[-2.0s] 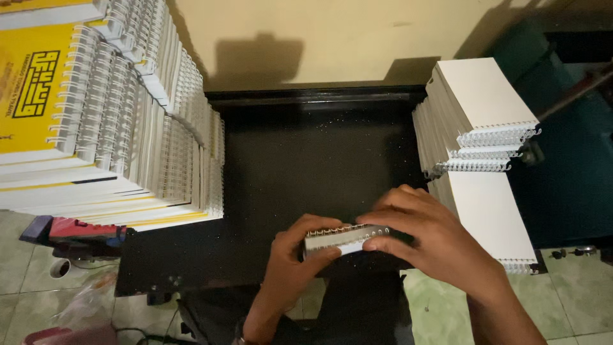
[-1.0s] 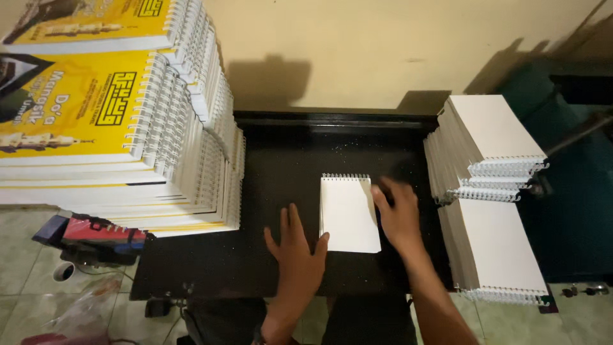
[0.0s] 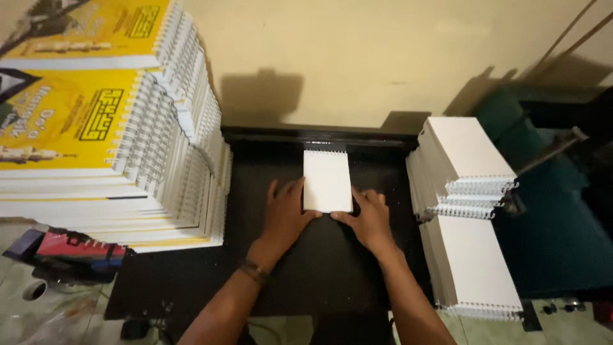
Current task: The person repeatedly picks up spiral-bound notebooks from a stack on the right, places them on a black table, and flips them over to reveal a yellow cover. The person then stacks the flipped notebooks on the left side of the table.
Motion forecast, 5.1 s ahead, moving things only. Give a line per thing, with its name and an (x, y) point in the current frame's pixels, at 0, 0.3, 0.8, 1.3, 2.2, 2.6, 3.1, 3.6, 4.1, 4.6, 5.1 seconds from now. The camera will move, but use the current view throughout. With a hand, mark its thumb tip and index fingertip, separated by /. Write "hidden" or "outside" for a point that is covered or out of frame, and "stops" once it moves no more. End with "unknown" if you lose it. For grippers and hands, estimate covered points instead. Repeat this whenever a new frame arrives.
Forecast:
spiral notebook with yellow cover: (327, 181) (326, 175) (326, 174) (327, 176) (327, 175) (326, 177) (327, 176) (327, 176) (327, 176) (326, 179) (331, 215)
left hand: (324, 215)/(305, 181) (324, 208)/(301, 172) (324, 205)/(301, 171) (323, 208)/(303, 177) (324, 207)/(303, 177) (323, 206)/(302, 178) (324, 208)/(303, 176) (321, 206)/(302, 177) (320, 210)/(302, 180) (323, 208)/(300, 180) (313, 205)/(303, 195)
right hand: (334, 220)/(351, 192) (331, 216)/(349, 185) (333, 208)/(350, 182) (333, 210)/(350, 184) (335, 210)/(350, 184) (333, 211)/(349, 183) (333, 212)/(349, 185) (334, 209)/(350, 183) (334, 211)/(350, 183) (334, 210)/(348, 189) (346, 203)/(357, 194)

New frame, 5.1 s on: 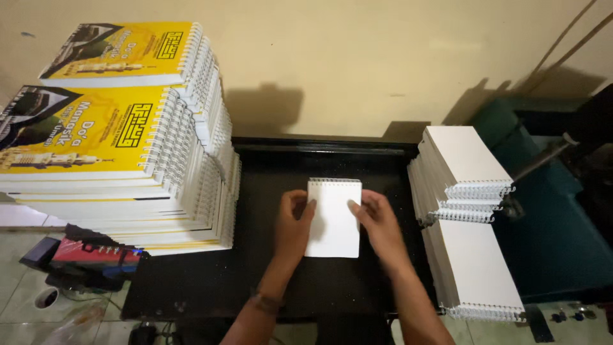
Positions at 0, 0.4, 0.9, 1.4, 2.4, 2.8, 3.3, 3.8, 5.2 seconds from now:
spiral notebook with yellow cover: (333, 218) (342, 243) (328, 225) (313, 254) (328, 251) (327, 253) (327, 253) (321, 249) (62, 112)
left hand: (316, 208)/(306, 199) (323, 244)/(327, 233) (328, 267)/(325, 238) (303, 278)/(300, 263) (310, 265)/(308, 252) (313, 266)/(297, 240) (311, 264)/(302, 253) (277, 282)/(267, 243) (14, 163)/outside
right hand: (348, 206)/(359, 198) (358, 252)/(354, 234) (347, 260)/(337, 234) (386, 240)/(394, 237) (364, 257)/(363, 243) (365, 253)/(357, 246) (359, 258)/(356, 251) (364, 254)/(358, 236) (149, 122)/(157, 75)

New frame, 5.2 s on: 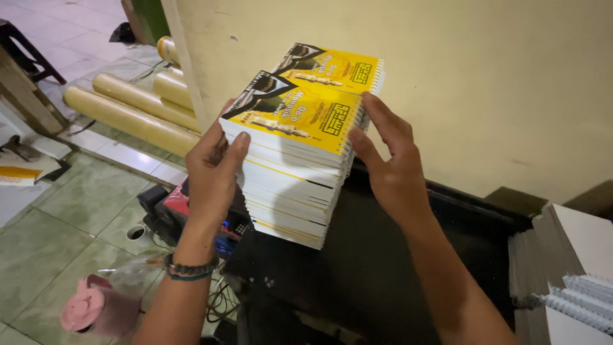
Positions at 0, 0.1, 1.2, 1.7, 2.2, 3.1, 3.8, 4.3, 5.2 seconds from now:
left hand: (247, 139)/(233, 106) (247, 140)/(225, 105) (231, 198)/(215, 185) (217, 149)/(236, 133) (258, 150)/(274, 142) (242, 117)/(285, 116) (240, 90)/(298, 101) (242, 92)/(303, 110) (206, 99)/(260, 89)
right hand: (356, 139)/(368, 104) (357, 138)/(369, 106) (414, 231)/(418, 206) (391, 252)/(378, 235) (356, 186)/(328, 186) (358, 156)/(332, 156) (382, 122)/(336, 113) (376, 121)/(337, 112) (380, 116)/(336, 110)

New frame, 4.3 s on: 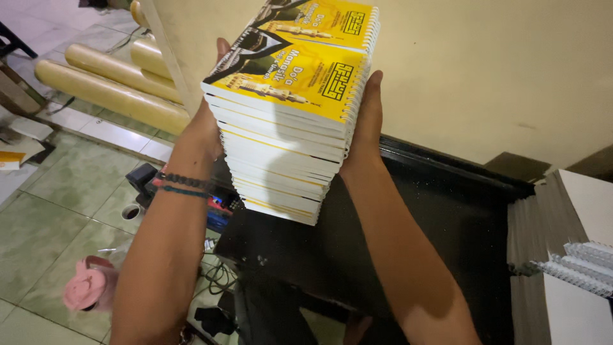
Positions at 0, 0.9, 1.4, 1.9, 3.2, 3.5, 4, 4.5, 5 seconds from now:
spiral notebook with yellow cover: (579, 314) (579, 314) (579, 314) (579, 314) (579, 314) outside outside (456, 172) (463, 188)
left hand: (224, 45)/(296, 68) (181, 54)/(246, 44) (231, 130)/(257, 132) (224, 134)/(250, 136) (389, 210)/(394, 204) (428, 167)/(432, 163) (482, 139)/(490, 135) (603, 100)/(592, 77) (548, 126)/(544, 124)
right hand: (379, 79)/(335, 71) (385, 70)/(334, 66) (322, 152)/(308, 171) (335, 170)/(316, 166) outside outside outside outside outside

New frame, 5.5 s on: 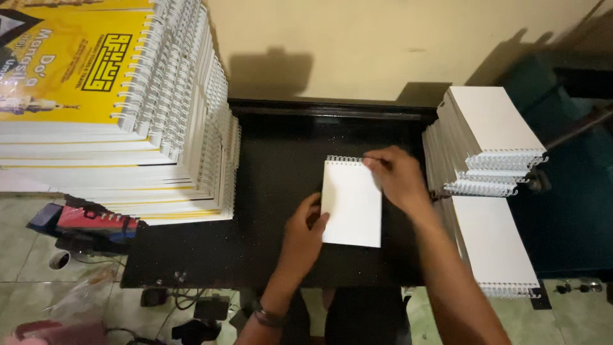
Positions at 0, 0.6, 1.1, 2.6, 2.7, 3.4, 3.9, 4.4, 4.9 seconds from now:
spiral notebook with yellow cover: (351, 202) (343, 205) (341, 165) (337, 163) (338, 161) (338, 164) (340, 161) (339, 160) (340, 166)
left hand: (328, 217)/(318, 200) (328, 250)/(306, 204) (335, 202)/(316, 163) (337, 181)/(325, 159) (337, 181)/(324, 158) (338, 180)/(323, 160) (337, 183)/(323, 160) (336, 183)/(323, 159) (332, 182)/(322, 160)
right hand: (366, 168)/(367, 161) (351, 244)/(367, 214) (349, 207)/(365, 173) (346, 185)/(365, 159) stops

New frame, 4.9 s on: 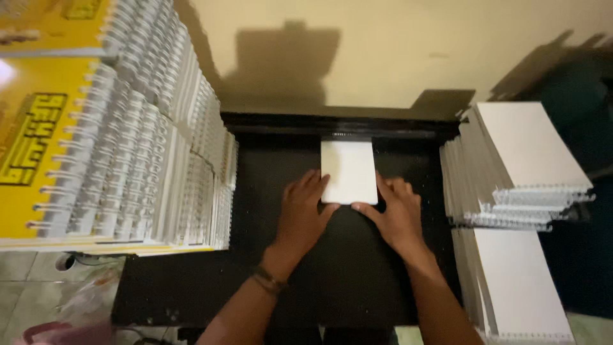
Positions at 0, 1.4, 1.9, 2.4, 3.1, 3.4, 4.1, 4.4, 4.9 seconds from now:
spiral notebook with yellow cover: (349, 172) (346, 285) (325, 318) (331, 313) (316, 282) (328, 291) (340, 284) (332, 278) (172, 294)
left hand: (339, 207)/(329, 180) (329, 323)/(318, 287) (315, 332)/(321, 301) (314, 338)/(315, 298) (302, 319)/(296, 290) (299, 333)/(299, 298) (299, 299)/(300, 287) (277, 314)/(280, 275) (129, 318)/(113, 304)
right hand: (356, 210)/(376, 178) (365, 311)/(409, 255) outside/(385, 343) outside/(379, 318) (466, 261)/(409, 260) (378, 291)/(385, 254) (374, 293)/(373, 280) (366, 293)/(364, 275) (212, 307)/(235, 268)

